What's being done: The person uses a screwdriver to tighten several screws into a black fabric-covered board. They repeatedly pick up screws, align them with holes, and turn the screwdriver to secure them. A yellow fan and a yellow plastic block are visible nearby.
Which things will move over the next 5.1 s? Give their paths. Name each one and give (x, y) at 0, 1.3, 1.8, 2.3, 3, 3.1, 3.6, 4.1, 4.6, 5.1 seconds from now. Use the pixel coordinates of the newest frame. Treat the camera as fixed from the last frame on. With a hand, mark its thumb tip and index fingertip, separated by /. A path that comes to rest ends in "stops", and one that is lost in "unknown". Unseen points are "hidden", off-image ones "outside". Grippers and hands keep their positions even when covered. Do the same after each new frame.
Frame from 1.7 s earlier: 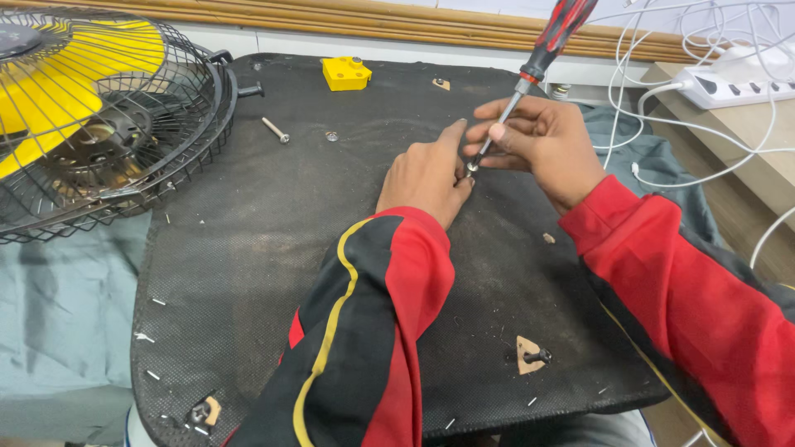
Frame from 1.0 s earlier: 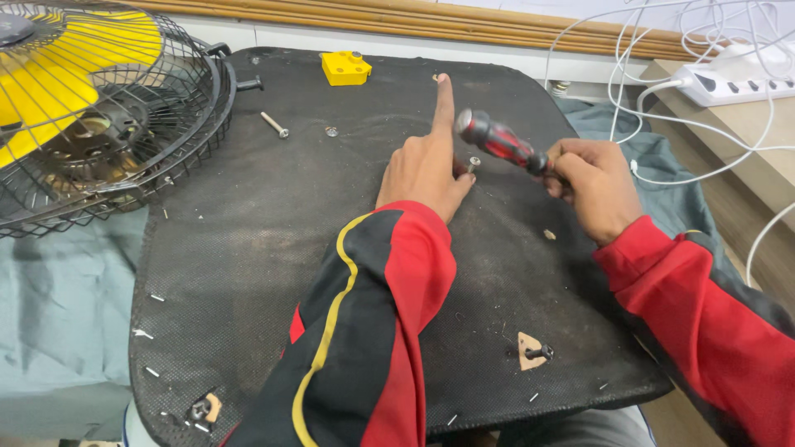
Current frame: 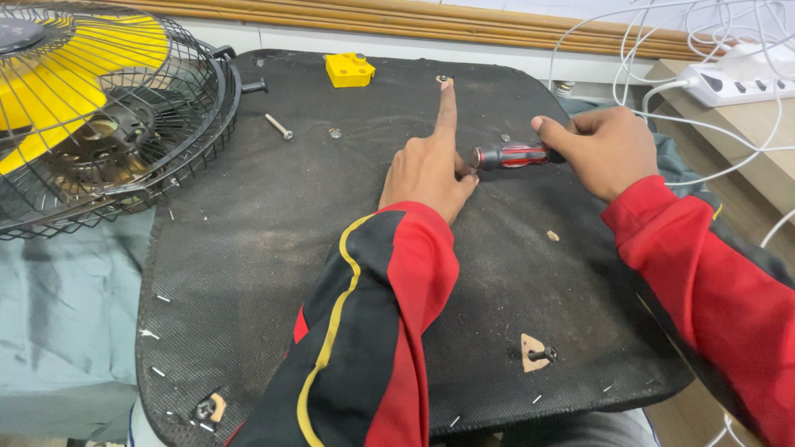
red and black screwdriver: (547, 154) (530, 148) (527, 149) (529, 150) (541, 130) (593, 106) (623, 123) (637, 151) (621, 158) (598, 182)
long silver screw: (475, 173) (474, 161) (463, 163) (392, 157) (381, 150) (360, 129) (352, 141) (344, 154) (326, 160) (329, 162)
left hand: (468, 178)/(435, 76) (474, 172)/(475, 148) (463, 172)/(466, 150) (399, 166)/(400, 148) (369, 139)/(371, 132) (346, 116)/(348, 113) (379, 150)/(373, 152) (328, 146)/(319, 113) (311, 153)/(314, 108) (316, 156)/(334, 120)
right hand: (543, 128)/(564, 153) (525, 164)/(546, 154) (523, 167)/(545, 157) (525, 167)/(545, 156) (551, 143)/(553, 147) (602, 122)/(580, 137) (600, 155)/(591, 150) (597, 176)/(596, 171) (584, 191)/(587, 184) (642, 139)/(664, 99)

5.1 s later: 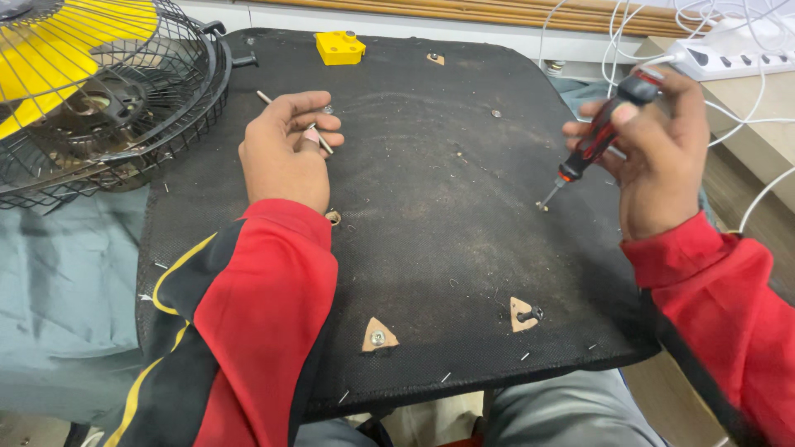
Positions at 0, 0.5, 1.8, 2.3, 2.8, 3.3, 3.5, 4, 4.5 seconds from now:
red and black screwdriver: (584, 155) (579, 162) (591, 133) (635, 103) (651, 113) (640, 116) (641, 120) (644, 145) (641, 149)
long silver screw: (322, 140) (330, 142) (335, 144) (338, 149) (435, 169) (528, 188) (522, 177) (528, 165) (542, 196)
left hand: (309, 134)/(327, 99) (315, 140)/(342, 112) (324, 137)/(347, 123) (331, 136)/(350, 128) (464, 176)/(490, 162) (515, 189)/(537, 147) (513, 177)/(528, 154) (518, 168)/(532, 149) (537, 199)/(547, 190)
right hand: (623, 110)/(646, 71) (639, 48)/(644, 104) (563, 108)/(580, 144) (619, 61)/(628, 99) (627, 72)/(635, 109) (612, 76)/(622, 115) (620, 80)/(630, 119) (636, 109)/(638, 133) (634, 113)/(635, 136)

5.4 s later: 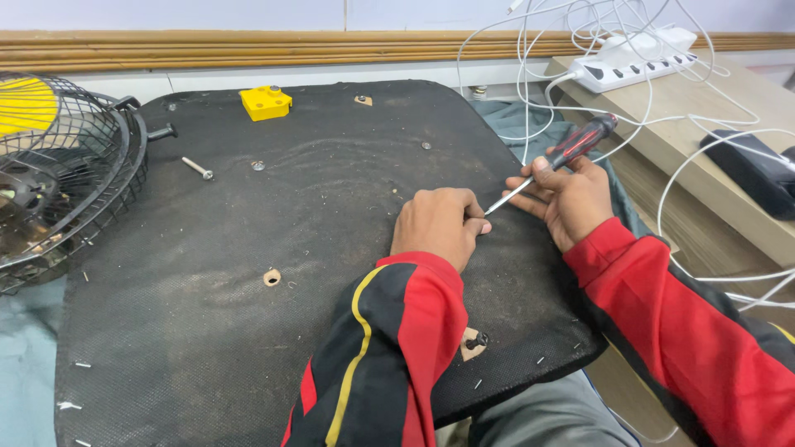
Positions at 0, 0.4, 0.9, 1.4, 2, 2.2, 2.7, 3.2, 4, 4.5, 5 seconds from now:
red and black screwdriver: (555, 159) (559, 149) (532, 138) (532, 138) (526, 141) (522, 144) (521, 147) (526, 143) (513, 145) (524, 142) (536, 147)
left hand: (488, 223)/(478, 219) (485, 224)/(475, 223) (483, 232)/(463, 169) (481, 231)/(473, 175) (330, 211)/(292, 164) stops
right hand: (541, 161)/(549, 152) (541, 151)/(553, 136) (509, 158)/(530, 110) (502, 201)/(496, 177) (503, 204)/(495, 182) (492, 206)/(501, 187) (492, 208)/(497, 192) (492, 210)/(492, 176) (487, 211)/(497, 185) (496, 206)/(499, 193) (499, 208)/(498, 193)

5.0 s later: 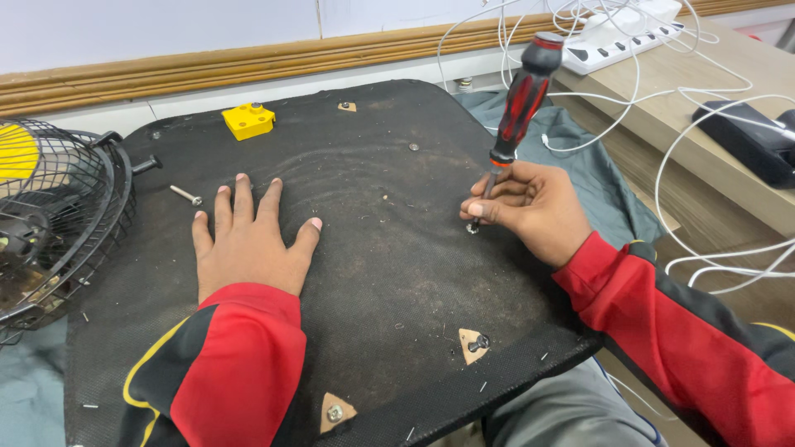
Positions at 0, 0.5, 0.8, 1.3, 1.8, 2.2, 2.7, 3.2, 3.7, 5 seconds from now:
red and black screwdriver: (507, 140) (487, 140) (516, 105) (495, 91) (489, 80) (474, 69) (450, 66) (409, 70) (449, 57) (417, 63)
black screw: (414, 147) (414, 147) (414, 147) (414, 147) (405, 146) (403, 147) stops
left hand: (314, 223)/(271, 179) (316, 223)/(271, 179) (296, 205)/(260, 171) (298, 191)/(275, 162) (308, 192)/(283, 157) (306, 191)/(282, 159) stops
right hand: (478, 205)/(476, 190) (473, 202)/(474, 190) (473, 157)/(478, 142) (450, 133)/(455, 122) (443, 124)/(450, 111) (437, 120)/(443, 104) (425, 121)/(423, 113) (411, 118)/(411, 115) (429, 108)/(424, 101) (417, 109)/(412, 96)

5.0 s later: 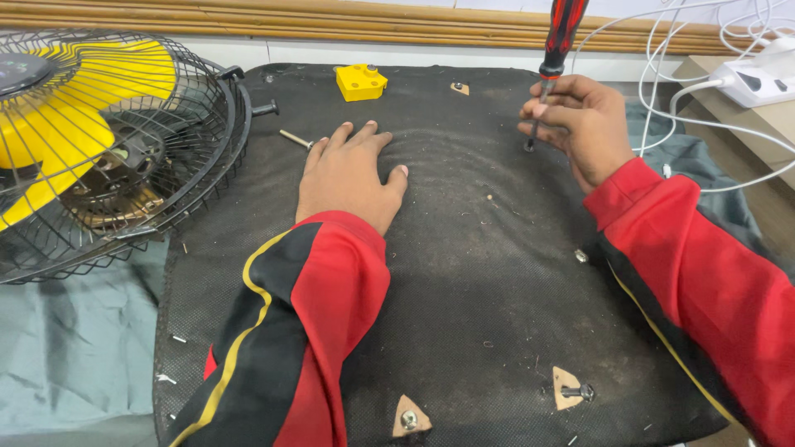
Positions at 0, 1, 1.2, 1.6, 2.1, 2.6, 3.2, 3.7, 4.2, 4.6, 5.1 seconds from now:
red and black screwdriver: (555, 55) (587, 48) (593, 56) (604, 55) (602, 62) (590, 58) (580, 45) (632, 39) (409, 128) stops
left hand: (402, 171)/(384, 136) (401, 169)/(384, 135) (401, 168)/(384, 134) (400, 170)/(385, 132) (400, 173)/(386, 137) (399, 174)/(386, 138) (403, 176)/(388, 139) (407, 178)/(389, 136) (431, 200)/(394, 125) (424, 201)/(398, 128) (422, 201)/(396, 129)
right hand: (540, 107)/(537, 91) (555, 100)/(557, 82) (555, 102)/(555, 79) (555, 105)/(559, 85) (549, 113)/(553, 92) (547, 112)/(550, 90) (554, 110)/(552, 92) (572, 98)/(567, 86) (496, 140)/(502, 123) (522, 151)/(528, 147) (528, 152)/(520, 143)

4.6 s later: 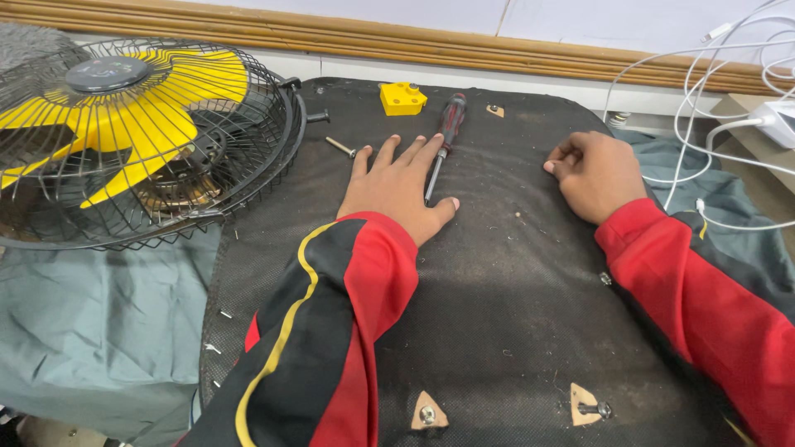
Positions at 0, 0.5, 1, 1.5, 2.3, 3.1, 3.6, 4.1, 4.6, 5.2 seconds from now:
red and black screwdriver: (446, 137) (446, 137) (446, 137) (446, 137) (446, 137) (454, 73) (423, 59) (413, 55) stops
round-headed steel screw: hidden hidden hidden (380, 165) (380, 165) (380, 157) (381, 152) (379, 149) (377, 136) hidden
left hand: (453, 206)/(435, 136) (451, 206)/(432, 137) (452, 195)/(448, 139) (454, 215)/(451, 185) (422, 224)/(435, 205) (400, 185)/(383, 163) (397, 185)/(384, 165) (398, 191)/(383, 163) (380, 141)/(358, 86) (391, 80)/(401, 37)
right hand: (551, 167)/(557, 163) (557, 168)/(549, 159) (511, 165)/(506, 156) (466, 202)/(459, 174) (489, 185)/(482, 179) (425, 126)/(423, 127) (393, 122)/(398, 110) (388, 126)/(386, 115) (393, 123)/(388, 110) (379, 127)/(393, 124)

